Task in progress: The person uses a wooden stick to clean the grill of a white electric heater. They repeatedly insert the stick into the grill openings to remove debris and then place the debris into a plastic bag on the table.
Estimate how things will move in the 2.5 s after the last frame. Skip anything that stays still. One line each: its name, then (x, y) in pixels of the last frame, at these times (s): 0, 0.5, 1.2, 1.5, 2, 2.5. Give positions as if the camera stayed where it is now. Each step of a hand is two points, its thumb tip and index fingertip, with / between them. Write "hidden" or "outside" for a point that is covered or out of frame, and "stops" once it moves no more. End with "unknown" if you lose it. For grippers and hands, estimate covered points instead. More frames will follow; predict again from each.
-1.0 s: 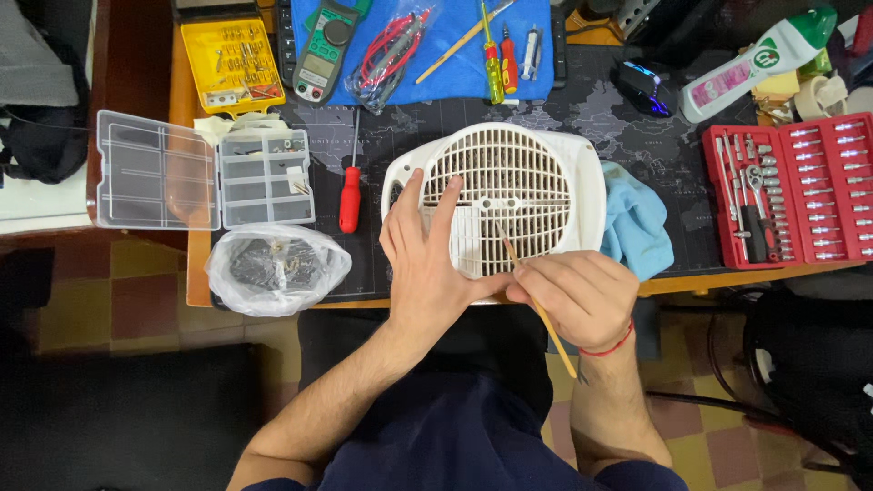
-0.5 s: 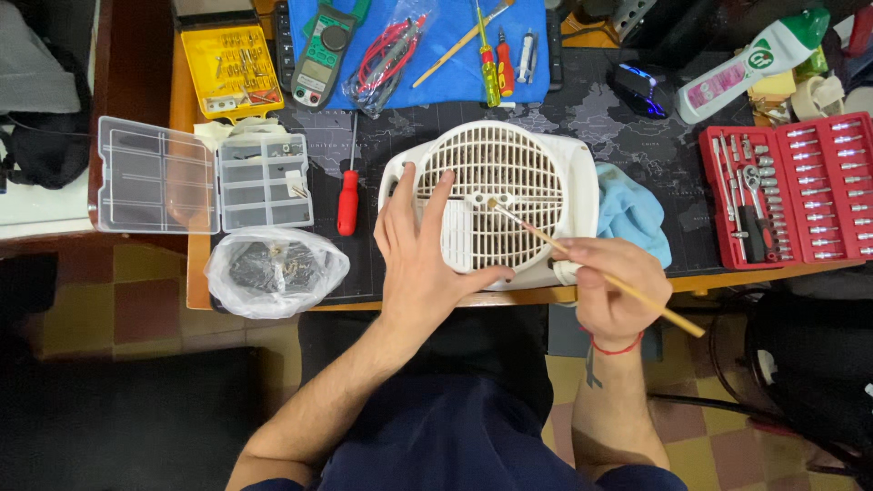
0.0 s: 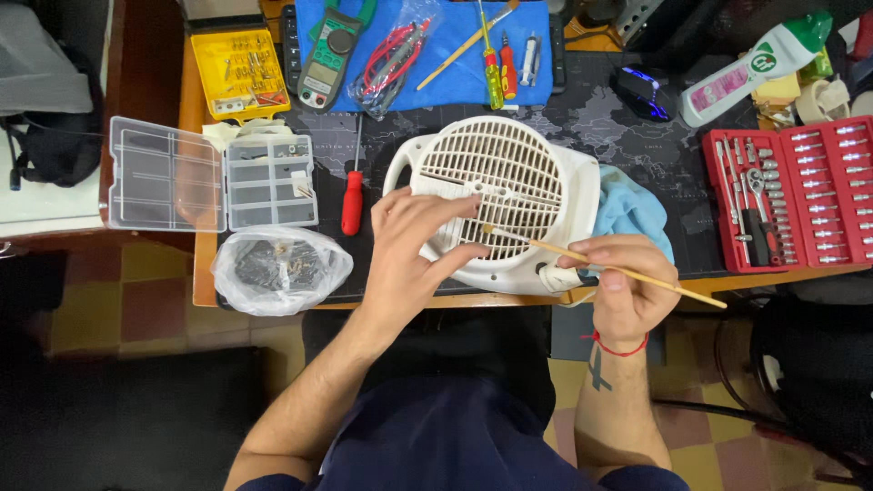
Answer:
thin wooden brush stick: (604, 267) (566, 282) (456, 282) (436, 294) (465, 276) (608, 246)
left hand: (491, 257)/(472, 194) (442, 241)/(443, 237) (282, 261)/(285, 255) (245, 271)/(250, 268) (249, 263)/(251, 254) (402, 250)/(399, 216)
right hand: (610, 268)/(589, 259) (562, 279)/(548, 274) (444, 282)/(439, 273) (428, 293)/(422, 281) (455, 274)/(454, 262) (604, 242)/(592, 233)

